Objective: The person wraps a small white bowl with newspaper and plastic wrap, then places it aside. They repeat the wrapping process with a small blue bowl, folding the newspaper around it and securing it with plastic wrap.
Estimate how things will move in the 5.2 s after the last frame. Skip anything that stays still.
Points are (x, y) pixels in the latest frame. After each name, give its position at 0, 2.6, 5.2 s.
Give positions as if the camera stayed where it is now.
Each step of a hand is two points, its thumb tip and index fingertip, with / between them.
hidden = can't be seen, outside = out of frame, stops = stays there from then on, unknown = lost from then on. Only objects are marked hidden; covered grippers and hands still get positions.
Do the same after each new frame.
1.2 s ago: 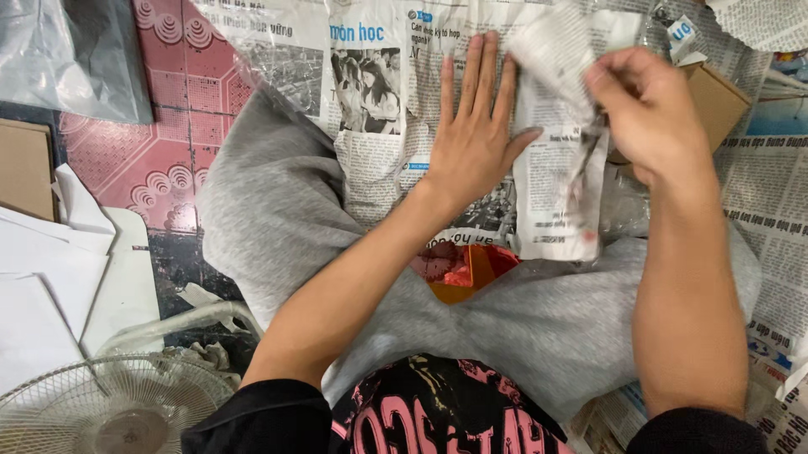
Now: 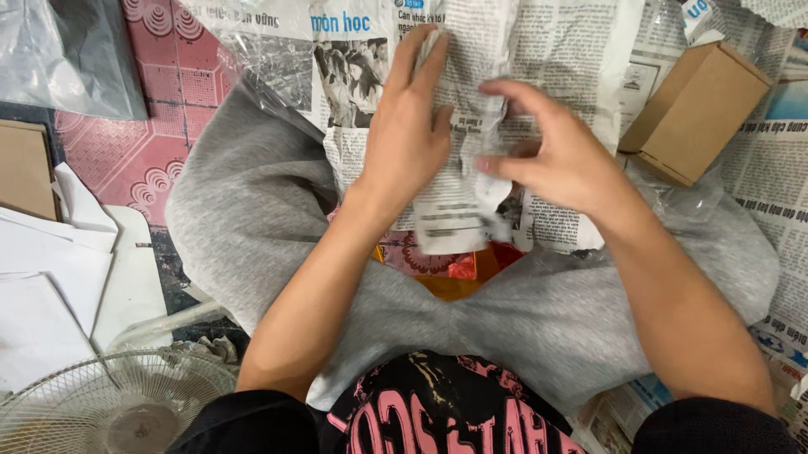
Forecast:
newspaper sheet with blue 'môn học' headline: (477, 120) (489, 125) (473, 143)
left hand: (440, 112)/(443, 33) (374, 82)/(375, 59) (419, 19)/(407, 31)
right hand: (477, 161)/(482, 83) (435, 196)/(426, 99) (574, 42)/(584, 34)

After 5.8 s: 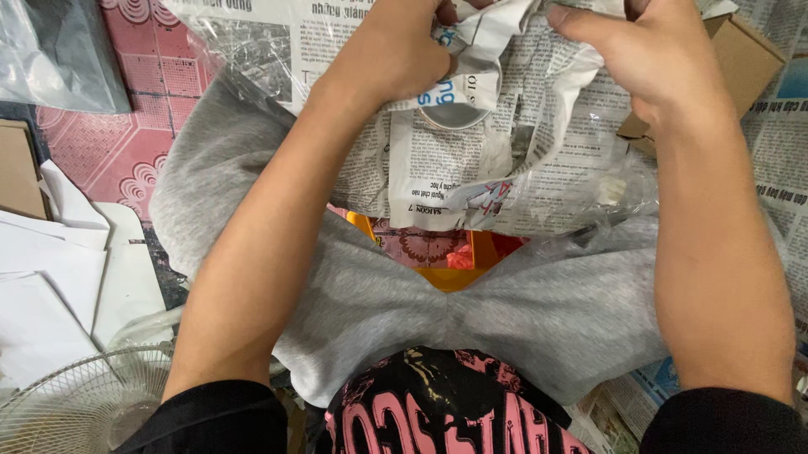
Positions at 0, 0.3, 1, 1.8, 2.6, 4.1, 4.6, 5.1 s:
newspaper sheet with blue 'môn học' headline: (477, 113) (479, 111) (445, 142) (449, 128) (464, 142) (487, 197) (542, 119) (539, 97)
left hand: (444, 54)/(456, 12) (452, 54)/(477, 4) (439, 45)/(465, 25) (451, 53)/(458, 23) (468, 72)/(477, 22) (525, 136)/(580, 60) (552, 116)/(586, 48) (553, 127)/(575, 29)
right hand: (556, 19)/(565, 2) (557, 35)/(559, 10) (479, 112)/(470, 91) (472, 103)/(467, 72) (503, 92)/(484, 55) (474, 170)/(481, 151) (523, 145)/(579, 44) (528, 103)/(544, 11)

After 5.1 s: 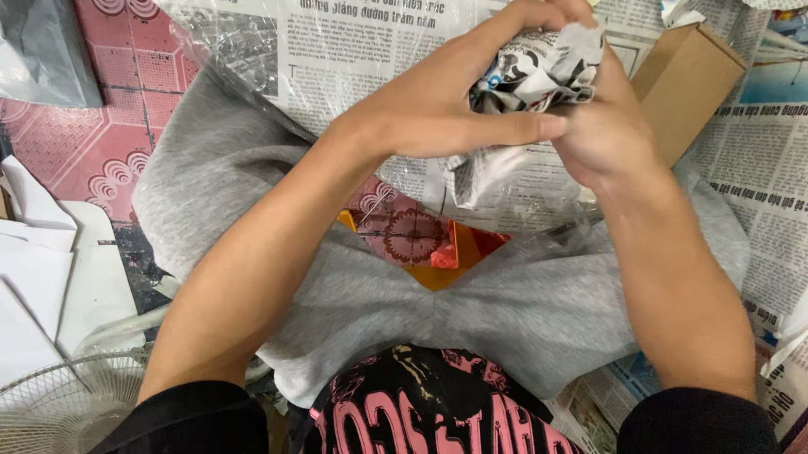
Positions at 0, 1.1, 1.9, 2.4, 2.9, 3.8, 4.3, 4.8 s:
newspaper sheet with blue 'môn học' headline: (530, 88) (492, 69) (521, 56) (571, 17) (508, 21) (546, 51) (528, 72) (528, 69)
left hand: (545, 118)/(569, 19) (492, 30)/outside (503, 23)/(515, 1) (544, 31)/outside outside outside/(525, 27) outside/(509, 36) outside/(490, 54)
right hand: (518, 95)/(535, 4) (466, 139)/(496, 39) (490, 82)/(576, 24) (567, 54)/outside (456, 105)/outside outside/(582, 52) outside/(546, 31) (597, 3)/(548, 23)

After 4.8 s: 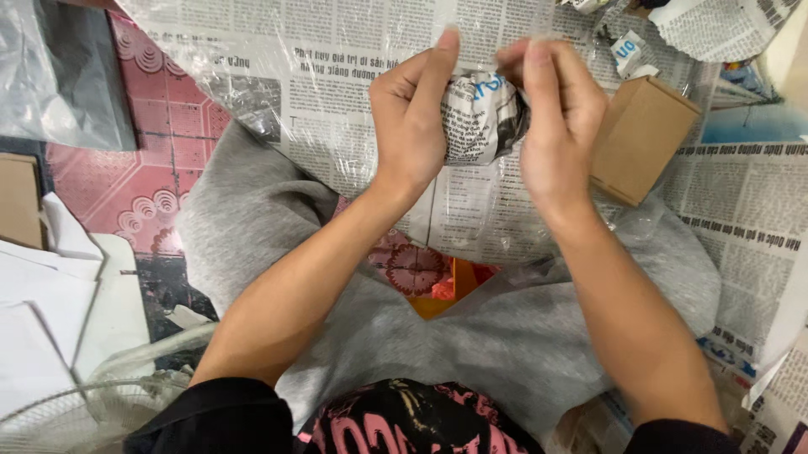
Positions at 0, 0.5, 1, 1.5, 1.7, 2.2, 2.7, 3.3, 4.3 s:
newspaper sheet with blue 'môn học' headline: (482, 117) (493, 120) (488, 85) (477, 67) (486, 67) (486, 95) (479, 92) (483, 22) hidden
left hand: (442, 50)/(452, 105) (430, 59)/(473, 87) outside/(471, 59) outside/(470, 15) outside/(467, 31) (487, 5)/(481, 83) (441, 16)/(458, 71) outside outside
right hand: (530, 67)/(496, 81) (542, 66)/(520, 75) (551, 33)/(509, 49) (526, 12)/(513, 61) (544, 8)/(525, 23) (517, 37)/(506, 92) (538, 34)/(494, 54) (538, 84)/(530, 48) (624, 22)/outside

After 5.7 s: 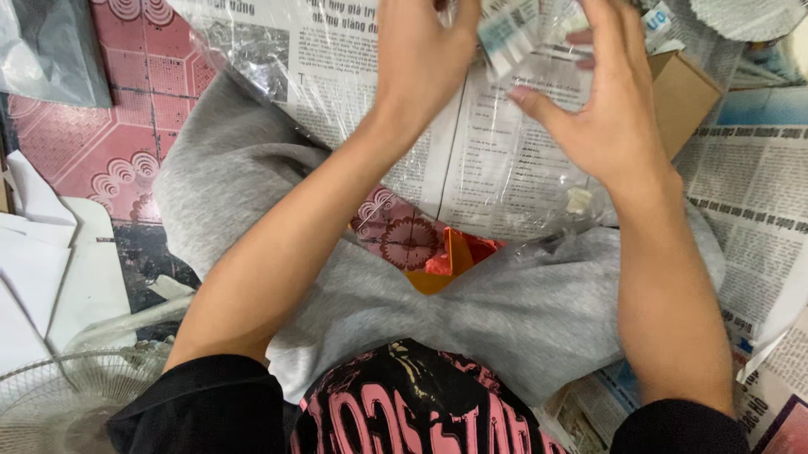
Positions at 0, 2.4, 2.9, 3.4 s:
newspaper sheet with blue 'Bảo đảm kỳ thi' headline: (511, 32) (470, 86) (534, 137) (480, 111)
right hand: (515, 96)/outside (489, 163)/(512, 106) (717, 42)/(723, 28) (703, 35)/(702, 42)

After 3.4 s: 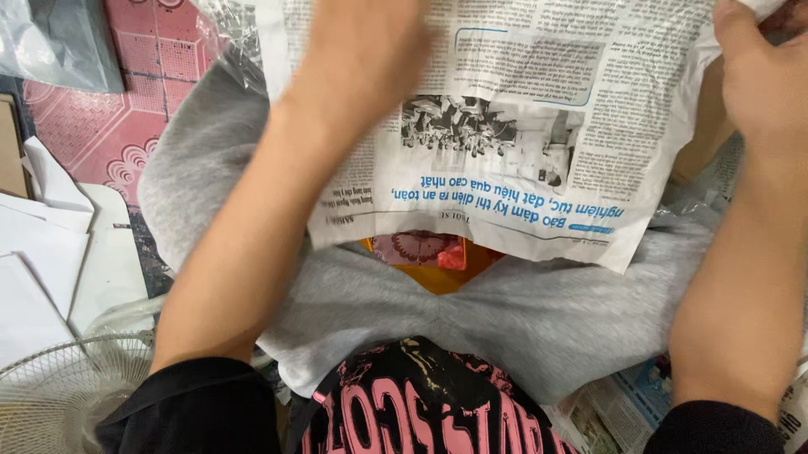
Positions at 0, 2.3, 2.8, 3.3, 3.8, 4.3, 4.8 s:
newspaper sheet with blue 'Bảo đảm kỳ thi' headline: (492, 113) (475, 83) (475, 83) (495, 93) (488, 109) (445, 115) (453, 105)
small blue bowl with handle: hidden (501, 55) (496, 56) (473, 55) hidden hidden hidden
left hand: (442, 63)/(440, 10) (461, 99)/outside unknown
right hand: (733, 36)/(732, 44) (543, 68)/(536, 87) (524, 75)/(531, 91) (650, 25)/outside (539, 82)/(539, 54) (443, 124)/(468, 91) (487, 58)/(527, 12)

